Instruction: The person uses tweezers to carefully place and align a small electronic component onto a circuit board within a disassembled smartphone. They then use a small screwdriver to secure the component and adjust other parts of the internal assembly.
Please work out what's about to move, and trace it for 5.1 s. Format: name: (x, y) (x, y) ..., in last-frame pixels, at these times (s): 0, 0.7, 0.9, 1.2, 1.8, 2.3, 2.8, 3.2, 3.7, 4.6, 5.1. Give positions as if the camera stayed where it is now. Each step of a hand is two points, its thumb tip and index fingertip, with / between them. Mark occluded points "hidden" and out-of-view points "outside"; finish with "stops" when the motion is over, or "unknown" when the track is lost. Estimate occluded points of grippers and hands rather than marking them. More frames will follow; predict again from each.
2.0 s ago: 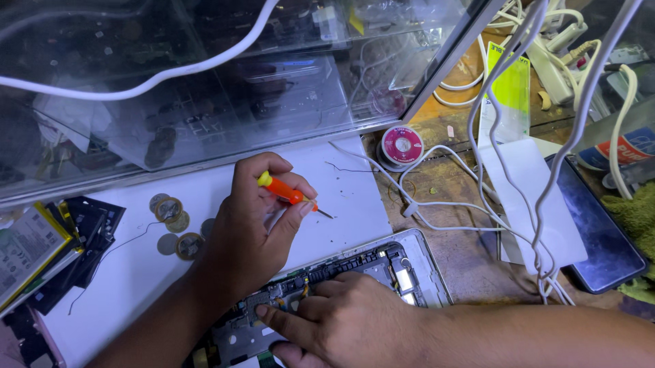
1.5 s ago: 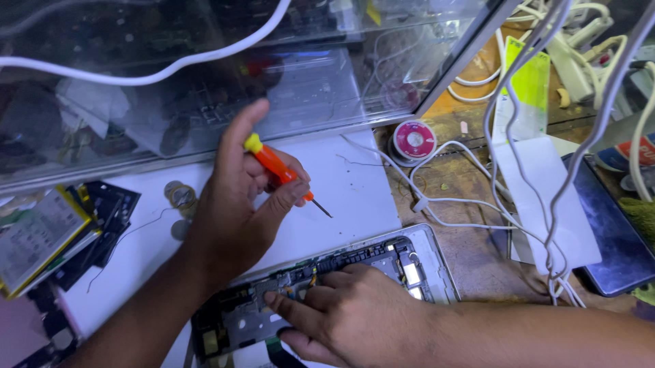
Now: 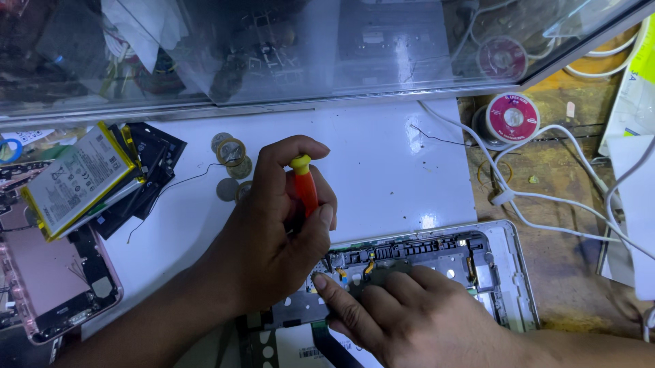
orange screwdriver with yellow cap: (307, 194) (309, 196) (312, 201) (322, 230) (328, 256) (334, 285) (342, 284) (347, 281) (345, 278) (340, 289) (348, 269)
left hand: (327, 216)/(321, 150) (330, 220)/(322, 154) (331, 224)/(324, 156) (332, 251)/(336, 190) (359, 330)/(385, 297) (368, 355)/(372, 317) (347, 326)/(365, 307) (365, 324)/(375, 303) (356, 315)/(361, 292) (357, 319)/(341, 297) (352, 301)/(358, 288)
right hand: (359, 325)/(329, 274) (358, 328)/(327, 275) (359, 328)/(328, 275) (365, 328)/(339, 280) (385, 341)/(375, 317) (391, 343)/(386, 310) (384, 337)/(381, 308) (378, 331)/(377, 308) (384, 340)/(371, 304) (379, 335)/(362, 302) (381, 329)/(361, 296)

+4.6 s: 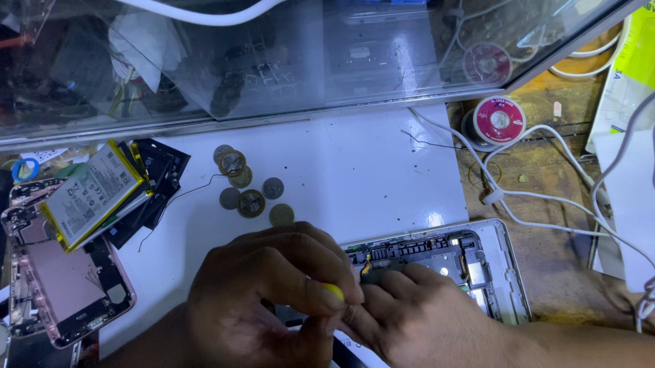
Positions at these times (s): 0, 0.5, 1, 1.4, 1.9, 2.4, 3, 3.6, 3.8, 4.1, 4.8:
orange screwdriver with yellow cap: (330, 291) (338, 272) (332, 279) (346, 272) (349, 285) (346, 277) (336, 287) (339, 291) (344, 289) (339, 292) (340, 296)
left hand: (348, 320)/(330, 298) (344, 303)/(347, 290) (355, 327)/(343, 299) (351, 309)/(356, 292) (346, 342)/(340, 321) (343, 319)/(341, 294) (348, 329)/(347, 309) (343, 331)/(339, 314) (331, 330)/(344, 310) (340, 344)/(345, 318) (335, 346)/(339, 317)
right hand: (378, 336)/(361, 304) (380, 330)/(359, 298) (376, 329)/(376, 313) (369, 324)/(362, 302) (385, 337)/(380, 312) (375, 329)/(360, 303) (376, 331)/(371, 314) (367, 332)/(370, 310) (371, 331)/(373, 316) (367, 334)/(356, 312) (383, 347)/(359, 313)

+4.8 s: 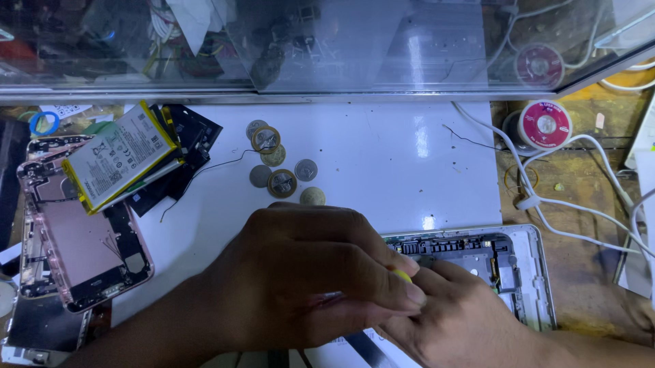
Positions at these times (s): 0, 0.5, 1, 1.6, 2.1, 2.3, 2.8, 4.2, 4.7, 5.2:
orange screwdriver with yellow cap: (400, 276) (402, 275) (401, 226) (400, 187) (399, 187) (394, 188) (358, 169) (293, 210) (284, 214) (293, 219)
left hand: (389, 326)/(402, 296) (390, 319)/(412, 295) (393, 286)/(416, 261) (384, 203)/(387, 191) (389, 194)/(393, 178) (387, 193)/(387, 178) (348, 160)/(344, 135) (282, 186)/(285, 176) (275, 197)/(271, 178) (287, 205)/(287, 188)
right hand: (408, 335)/(386, 299) (401, 323)/(378, 292) (402, 330)/(369, 294) (392, 319)/(353, 273) (389, 318)/(351, 274) (392, 319)/(352, 272) (398, 330)/(353, 268) (393, 314)/(354, 272) (386, 318)/(353, 282) (385, 320)/(353, 279)

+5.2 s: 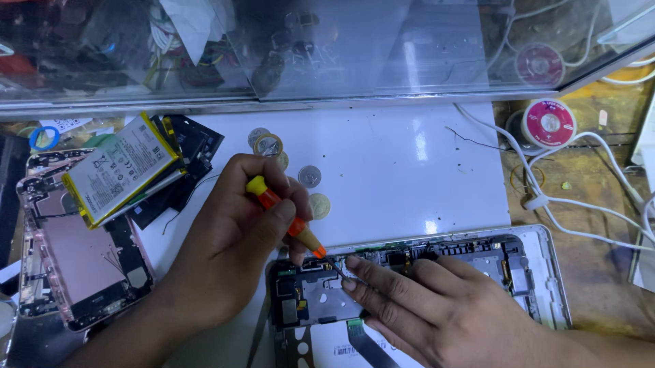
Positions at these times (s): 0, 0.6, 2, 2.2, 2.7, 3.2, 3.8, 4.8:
orange screwdriver with yellow cap: (292, 223) (285, 222) (287, 223) (287, 223) (287, 222) (289, 223) (283, 220) (279, 226)
left hand: (285, 208)/(285, 192) (274, 205)/(276, 192) (276, 206)/(279, 192) (276, 205)/(277, 190) (278, 203)/(279, 193) (281, 203)/(279, 192) (276, 201)/(276, 193) (287, 227)/(273, 199)
right hand: (387, 323)/(354, 282) (398, 324)/(355, 286) (376, 329)/(353, 273) (379, 330)/(352, 271) (377, 330)/(354, 258) (377, 329)/(350, 275) (376, 326)/(349, 276) (373, 323)/(351, 277)

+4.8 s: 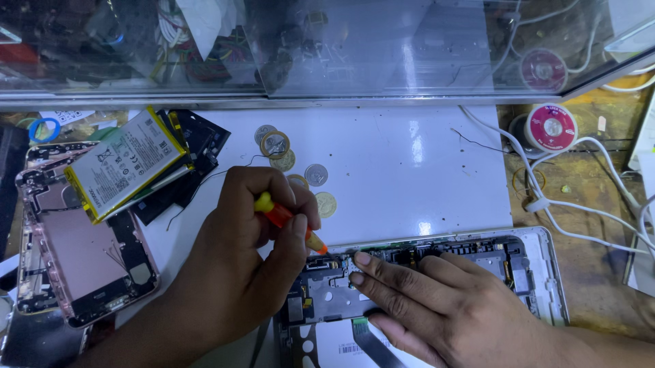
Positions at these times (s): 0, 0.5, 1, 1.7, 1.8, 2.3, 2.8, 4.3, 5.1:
orange screwdriver with yellow cap: (291, 225) (287, 227) (300, 242) (286, 225) (287, 225) (288, 225) (290, 226) (341, 283) (358, 276)
left hand: (298, 225)/(285, 197) (296, 228)/(281, 199) (304, 247)/(294, 192) (289, 226)/(281, 191) (289, 226)/(280, 193) (292, 228)/(283, 195) (296, 230)/(285, 200) (335, 301)/(334, 300) (389, 309)/(373, 280)
right hand: (381, 322)/(359, 277) (384, 322)/(362, 278) (383, 324)/(364, 274) (384, 325)/(361, 277) (383, 324)/(361, 277) (384, 324)/(360, 276) (383, 325)/(361, 277) (379, 326)/(386, 300) (375, 325)/(389, 301)

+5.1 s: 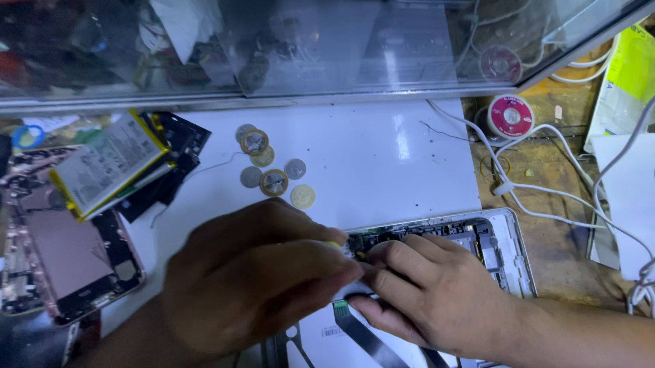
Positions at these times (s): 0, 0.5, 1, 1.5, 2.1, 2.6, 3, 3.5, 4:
orange screwdriver with yellow cap: (333, 246) (325, 243) (325, 247) (335, 259) (354, 267) (336, 257) (317, 272) (264, 265) (378, 228)
left hand: (363, 277)/(344, 246) (364, 284)/(334, 244) (366, 295)/(339, 255) (351, 313)/(342, 273) (359, 303)/(354, 279) (362, 296)/(344, 256) (307, 269)/(303, 235) (266, 238)/(268, 240) (384, 244)/(384, 221)
right hand: (360, 305)/(372, 281) (381, 312)/(379, 291) (382, 320)/(385, 296) (400, 323)/(368, 284) (391, 317)/(391, 297) (401, 320)/(370, 293) (409, 312)/(367, 296) (414, 351)/(412, 329) (400, 360)/(372, 337)

